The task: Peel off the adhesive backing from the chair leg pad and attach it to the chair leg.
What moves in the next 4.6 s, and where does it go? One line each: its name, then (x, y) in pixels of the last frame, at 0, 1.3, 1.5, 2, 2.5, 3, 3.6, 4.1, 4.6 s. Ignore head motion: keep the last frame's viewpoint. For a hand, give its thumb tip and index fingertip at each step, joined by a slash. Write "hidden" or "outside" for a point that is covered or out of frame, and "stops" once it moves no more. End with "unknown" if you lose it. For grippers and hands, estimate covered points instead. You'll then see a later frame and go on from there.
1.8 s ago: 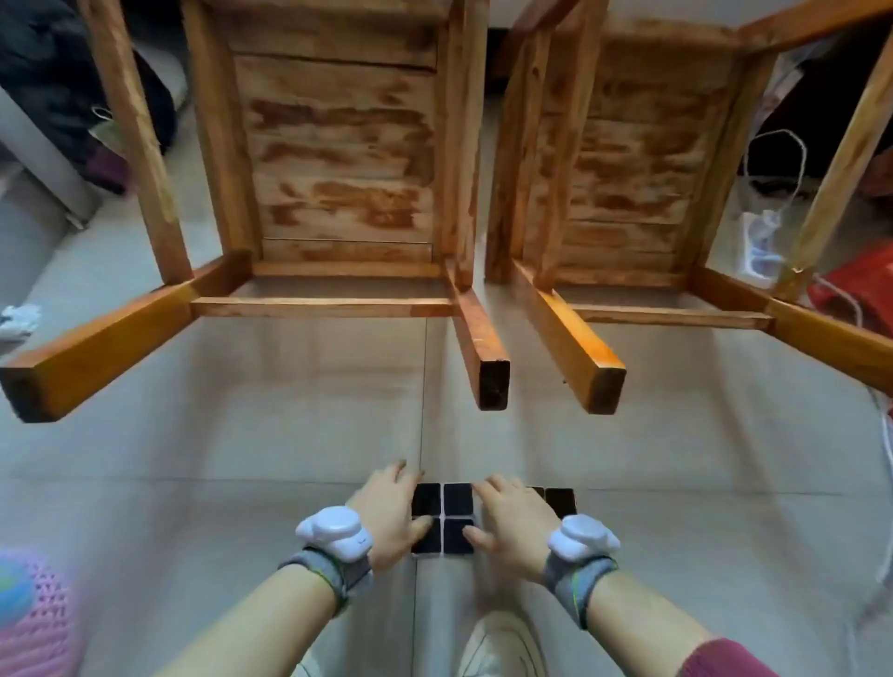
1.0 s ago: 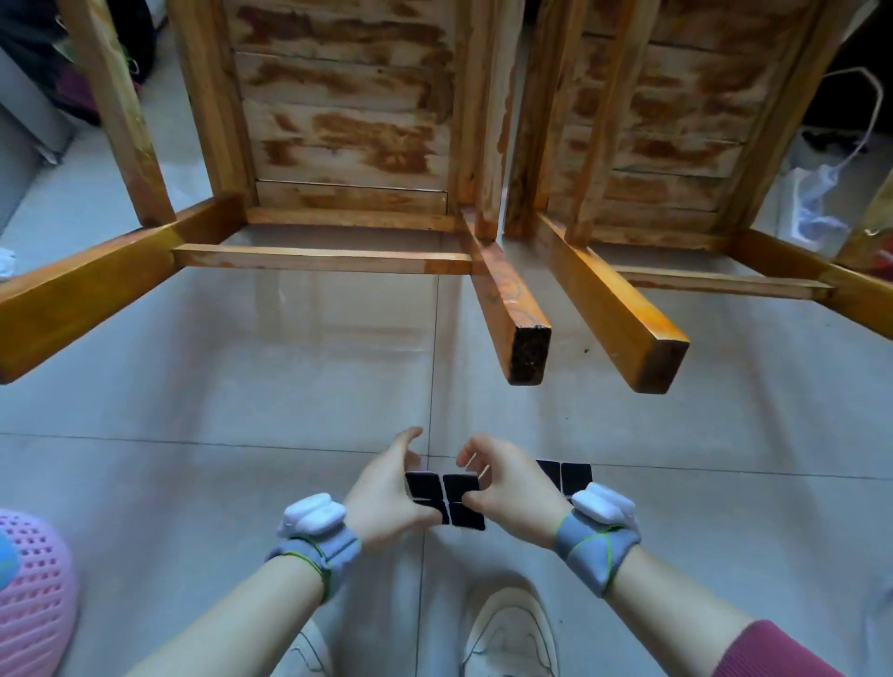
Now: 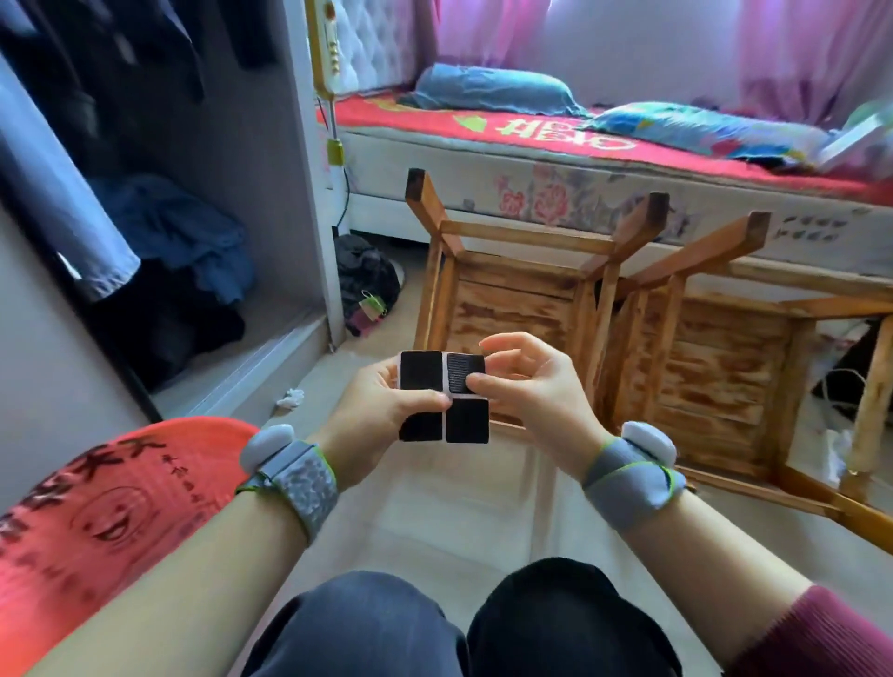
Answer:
white backing sheet of pads: (444, 396) (345, 373) (330, 396) (342, 400) (353, 400) stops
black square pad: (465, 373) (396, 387) (390, 407) (372, 422) stops
black square pad: (467, 420) (359, 382) (349, 408) hidden hidden hidden hidden hidden hidden
black square pad: (421, 370) (323, 375) (312, 376) (328, 393) (341, 396) stops
black square pad: (421, 424) (326, 387) (322, 416) hidden hidden hidden hidden hidden hidden
left hand: (449, 405)/(452, 373) (350, 377)/(357, 362) (338, 406)/(348, 390) (341, 420)/(360, 413) (368, 414)/(375, 418) (365, 412)/(372, 417) (369, 410)/(374, 417) (373, 429)/(374, 419) (366, 428)/(375, 423)
right hand: (471, 380)/(478, 351) (404, 382)/(393, 387) (401, 413)/(400, 390) (378, 423)/(382, 422) (375, 422)/(380, 422) (383, 408)/(377, 410) (377, 423)/(387, 412) (379, 428)/(383, 412) (372, 406)/(385, 413)

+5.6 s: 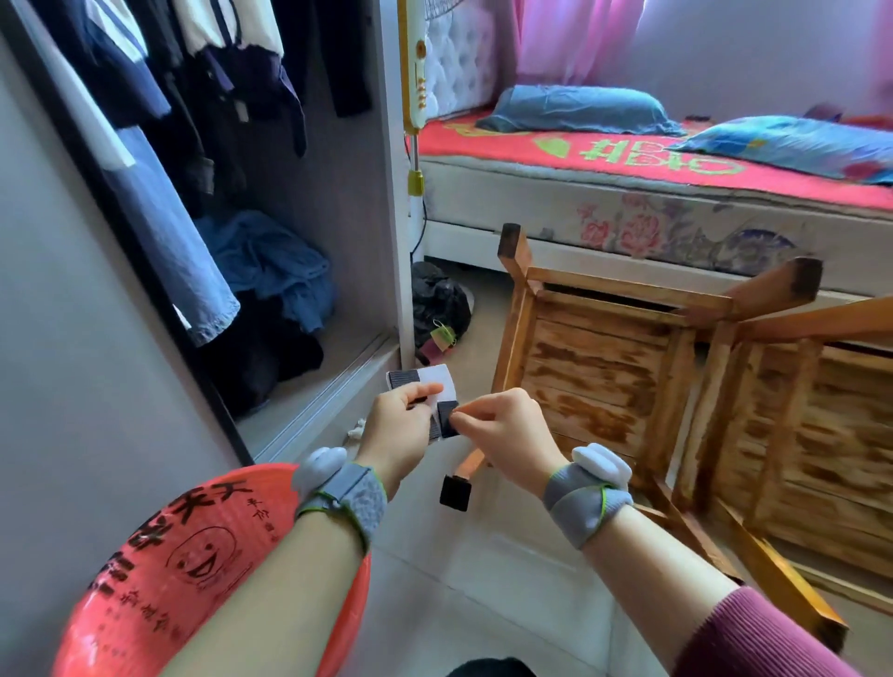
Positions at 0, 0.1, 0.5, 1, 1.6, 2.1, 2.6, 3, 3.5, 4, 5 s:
white backing sheet of pads: (426, 394) (433, 389) (450, 393) (473, 259) (488, 215) (483, 225) (483, 227) (480, 231) (478, 229) (480, 235) (565, 427)
black square pad: (448, 419) (453, 416) (494, 374) (512, 256) (511, 235) stops
black square pad: (403, 378) (411, 379) (415, 381) (457, 246) (475, 210) (467, 220) (466, 226) (465, 230) (465, 230) (467, 233) (554, 396)
black square pad: hidden hidden (452, 421) hidden hidden hidden (492, 264) (491, 270) (493, 270) (490, 272) (538, 441)
left hand: (427, 402)/(447, 384) (431, 403)/(447, 378) (442, 403)/(460, 384) (475, 268)/(473, 290) (506, 213)/(500, 235) (503, 221)/(503, 239) (501, 234)/(508, 240) (501, 244)/(504, 242) (510, 249)/(507, 244) (501, 247)/(506, 248) (547, 437)/(567, 422)
right hand: (459, 416)/(457, 432) (458, 412)/(456, 427) (505, 371)/(499, 374) (517, 252)/(522, 242) (517, 231)/(518, 233) (516, 230)/(519, 228) (512, 222)/(512, 217) (513, 243)/(511, 218) (511, 224)/(513, 220) (512, 225)/(512, 223) (593, 420)/(591, 409)

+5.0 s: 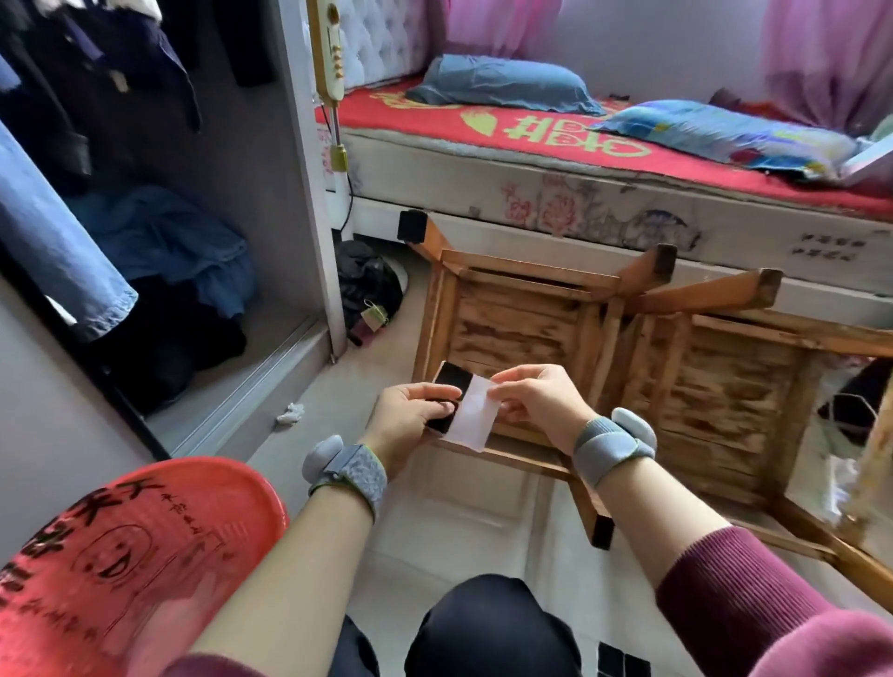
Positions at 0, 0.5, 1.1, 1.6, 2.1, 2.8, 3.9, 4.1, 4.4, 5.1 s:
white backing sheet of pads: (463, 406) (474, 421) (543, 520) (570, 559) (574, 556) (572, 560) (576, 564) (574, 564) (577, 556) (584, 473)
black square pad: (453, 378) (468, 424) (602, 504) (611, 547) stops
black square pad: (440, 420) hidden hidden hidden hidden hidden hidden hidden hidden (565, 466)
left hand: (449, 415)/(464, 401) (469, 429)/(467, 402) (536, 487)/(563, 497) (594, 529)/(582, 540) (594, 520)/(585, 529) (593, 528)/(582, 536) (602, 542)/(586, 539) (600, 543)/(587, 539) (598, 524)/(590, 530) (565, 464)/(581, 446)
right hand: (488, 398)/(487, 388) (487, 419)/(484, 417) (619, 508)/(609, 505) (612, 548)/(617, 541) (616, 534)/(616, 526) (611, 524)/(607, 511) (610, 545)/(609, 517) (612, 545)/(609, 516) (615, 525)/(609, 512) (626, 488)/(624, 492)

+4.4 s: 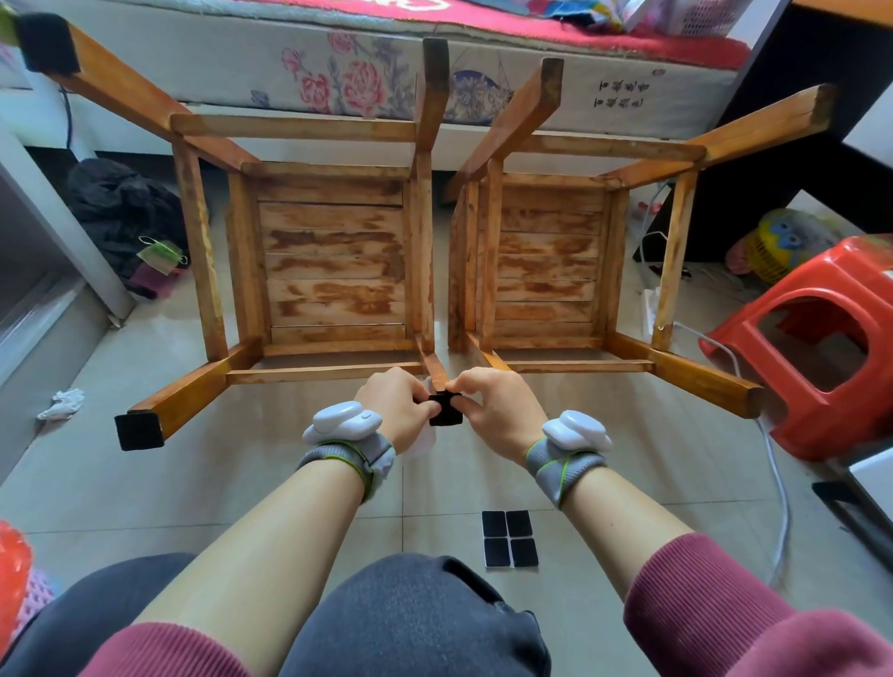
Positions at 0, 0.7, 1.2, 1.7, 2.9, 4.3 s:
white backing sheet of pads: (421, 441) (403, 349) (401, 312) (356, 250) (407, 57) (401, 48)
black square pad: hidden (375, 343) (407, 334) (393, 257) outside outside
left hand: (436, 401)/(431, 410) (378, 346)/(393, 320) (388, 318)/(390, 308) (383, 261)/(383, 256) (434, 45)/(425, 87) (427, 42)/(424, 66)
right hand: (454, 396)/(447, 386) (449, 350)/(451, 357) (442, 279)/(448, 255) (400, 277)/(402, 270) (443, 52)/(450, 43) (437, 39)/(432, 30)

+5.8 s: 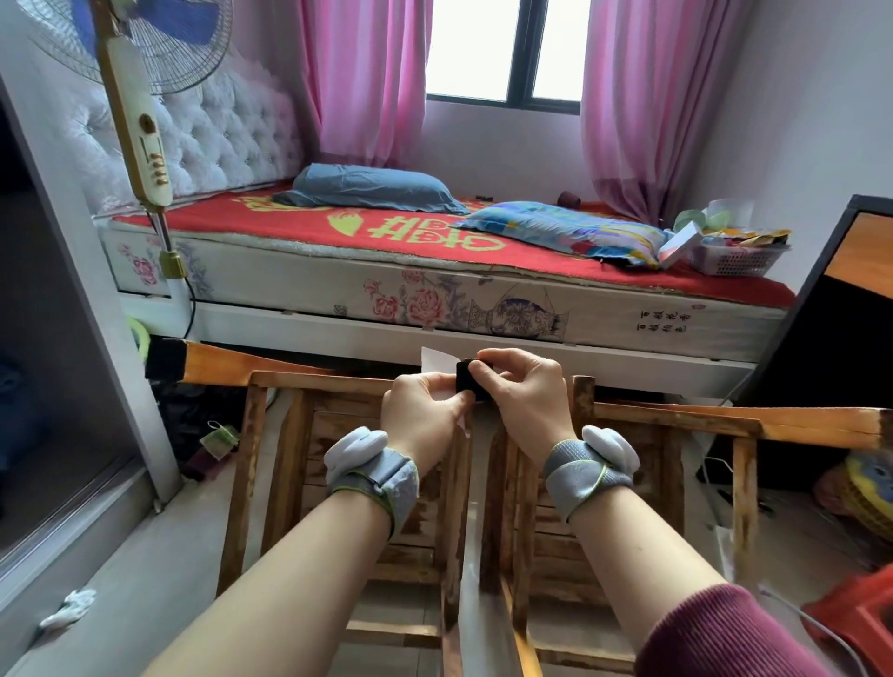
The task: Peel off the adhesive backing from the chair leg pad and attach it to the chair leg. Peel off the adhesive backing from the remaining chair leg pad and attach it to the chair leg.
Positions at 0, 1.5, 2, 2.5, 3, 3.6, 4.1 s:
left hand: (473, 391)/(470, 380) outside outside outside outside outside outside
right hand: (471, 365)/(475, 357) outside outside outside outside outside outside

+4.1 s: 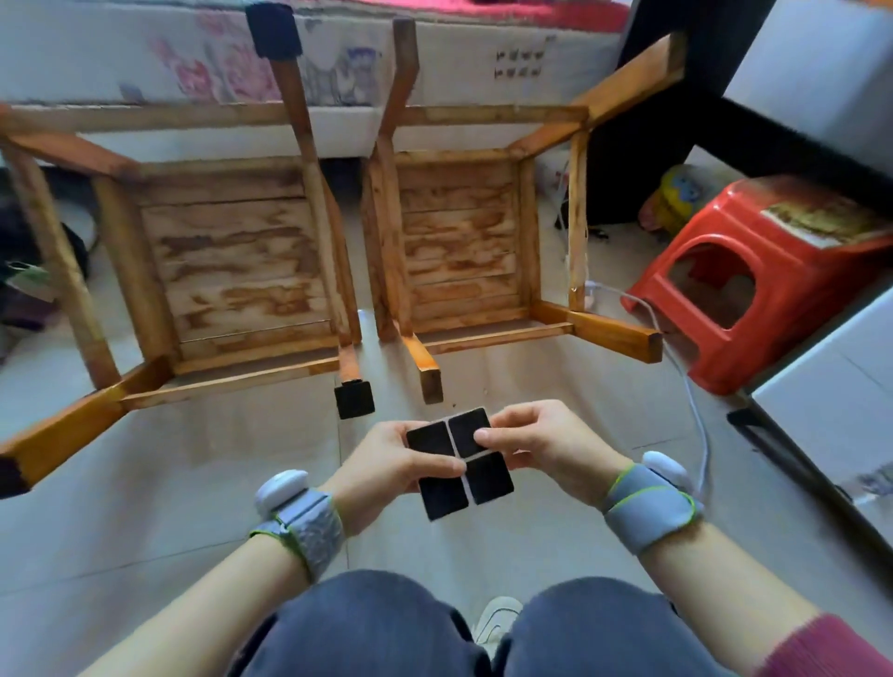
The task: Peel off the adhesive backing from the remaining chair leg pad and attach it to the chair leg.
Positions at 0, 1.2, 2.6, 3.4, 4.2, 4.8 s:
white backing sheet of pads: (459, 463) (458, 430) (419, 407) stops
black square pad: (470, 431) (501, 364) (432, 386) stops
left hand: (465, 469)/(462, 441) (465, 428)/(433, 356) (421, 382)/(436, 400) (421, 381)/(440, 405) (430, 394)/(438, 410) (434, 398)/(438, 405)
right hand: (472, 438)/(474, 440) (517, 362)/(508, 374) (439, 389)/(441, 390) (432, 375)/(430, 362) (442, 396)/(428, 361) (430, 372)/(428, 365)

